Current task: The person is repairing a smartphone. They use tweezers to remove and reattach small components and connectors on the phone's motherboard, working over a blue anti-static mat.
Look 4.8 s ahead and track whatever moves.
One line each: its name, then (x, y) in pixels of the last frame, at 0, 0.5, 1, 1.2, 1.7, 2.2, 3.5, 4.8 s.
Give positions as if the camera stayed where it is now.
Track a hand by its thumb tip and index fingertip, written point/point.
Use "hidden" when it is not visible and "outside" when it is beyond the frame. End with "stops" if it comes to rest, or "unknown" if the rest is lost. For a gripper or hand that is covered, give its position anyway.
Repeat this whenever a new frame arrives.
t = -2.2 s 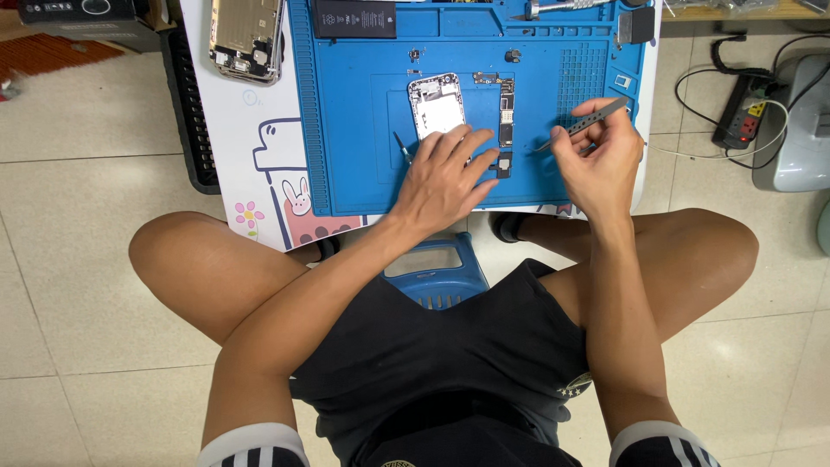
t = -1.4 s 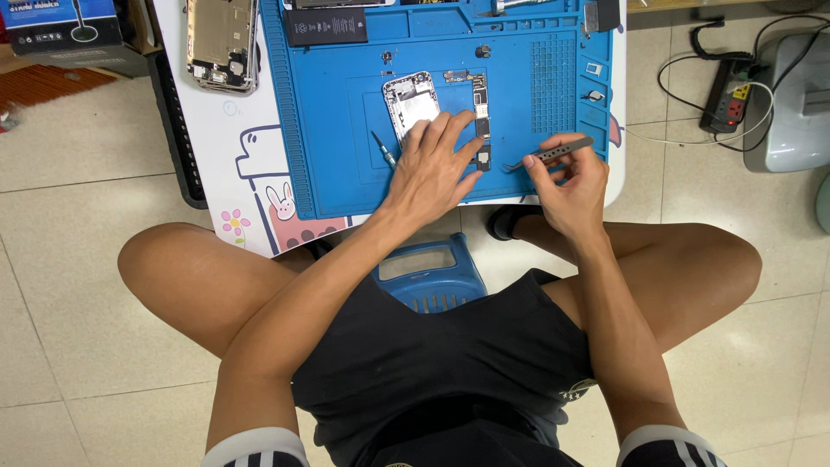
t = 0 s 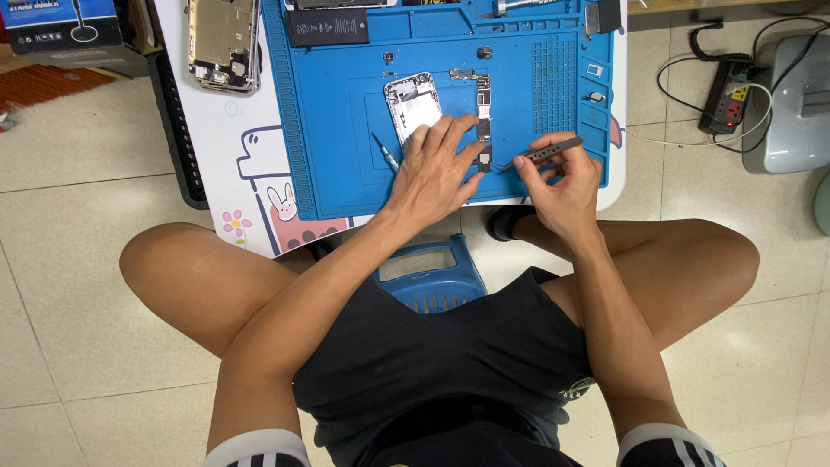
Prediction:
metal tweezers: (541, 153) (539, 154) (536, 155) (535, 155) (537, 154) (565, 141) (523, 162) (524, 167)
right hand: (518, 156)/(534, 148) (516, 157)/(532, 147) (513, 159)/(529, 150) (515, 159)/(529, 149) (514, 158)/(531, 148) (538, 140)/(555, 135) (509, 153)/(505, 157) (512, 156)/(506, 157)

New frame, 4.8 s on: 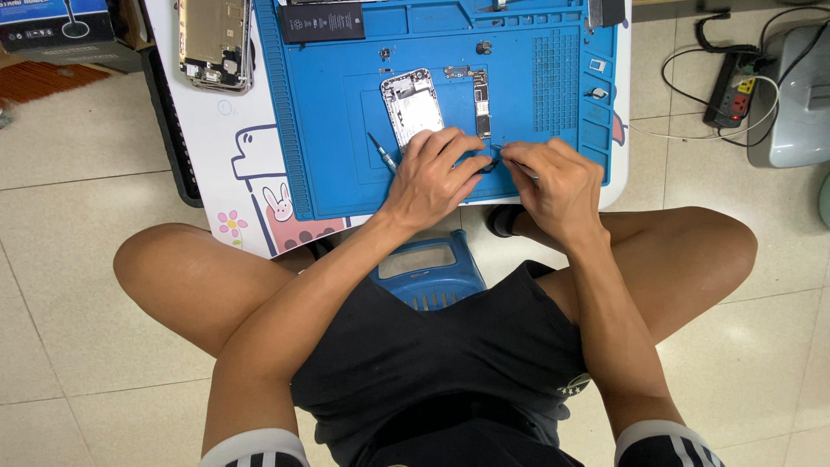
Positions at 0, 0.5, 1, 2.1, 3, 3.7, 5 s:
metal tweezers: (523, 167) (520, 167) (520, 167) (557, 147) (553, 141) (524, 151) (522, 152)
left hand: (480, 171)/(485, 160) (480, 171)/(484, 160) (480, 172)/(485, 159) (479, 169)/(476, 155) (488, 180)/(482, 143) (469, 166)/(464, 145) (467, 165)/(463, 150)
right hand: (511, 155)/(504, 157) (508, 154)/(501, 158) (508, 153)/(501, 157) (538, 139)/(536, 136) (535, 140)/(534, 134) (503, 152)/(504, 144) (503, 155)/(502, 148)

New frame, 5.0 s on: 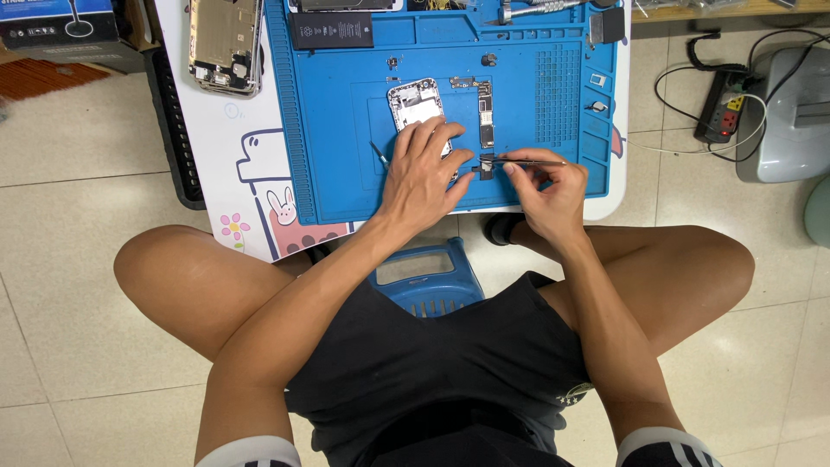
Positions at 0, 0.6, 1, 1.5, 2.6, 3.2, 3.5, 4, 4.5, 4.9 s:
metal tweezers: (525, 161) (526, 162) (523, 162) (523, 162) (560, 159) (543, 172) stops
right hand: (506, 163)/(506, 156) (507, 162)/(506, 157) (506, 163)/(505, 158) (506, 162)/(506, 157) (539, 158)/(540, 152) (524, 172)/(526, 167) stops

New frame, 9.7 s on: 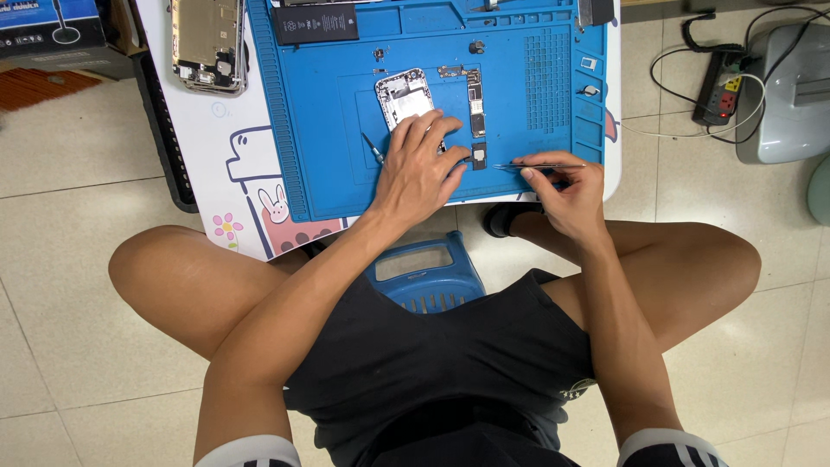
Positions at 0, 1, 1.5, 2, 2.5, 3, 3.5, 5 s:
metal tweezers: (541, 165) (540, 165) (539, 165) (536, 166) (534, 165) (539, 161) (514, 156) (497, 153)
left hand: (463, 163)/(463, 155) (462, 163)/(463, 155) (463, 163)/(463, 155) (462, 163)/(463, 155) (463, 164)/(463, 156) (463, 163)/(464, 152) (455, 167)/(455, 139) (450, 170)/(446, 151)
right hand: (519, 168)/(520, 162) (518, 167)/(518, 161) (515, 167)/(516, 162) (514, 167)/(515, 162) (513, 166)/(514, 162) (518, 166)/(520, 158) (490, 154)/(494, 149) (478, 155)/(477, 150)

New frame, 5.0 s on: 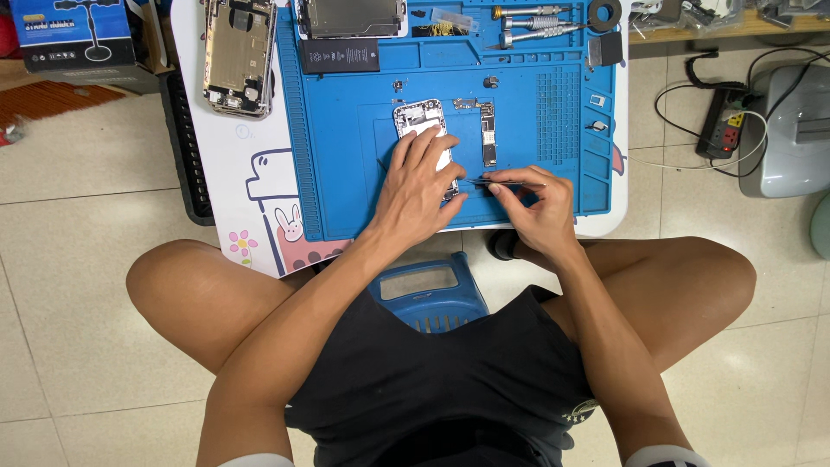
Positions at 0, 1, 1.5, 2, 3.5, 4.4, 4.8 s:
left hand: (461, 196)/(458, 177) (462, 196)/(454, 178) (466, 193)/(461, 171) (470, 180)/(467, 179) (457, 182)/(456, 181) stops

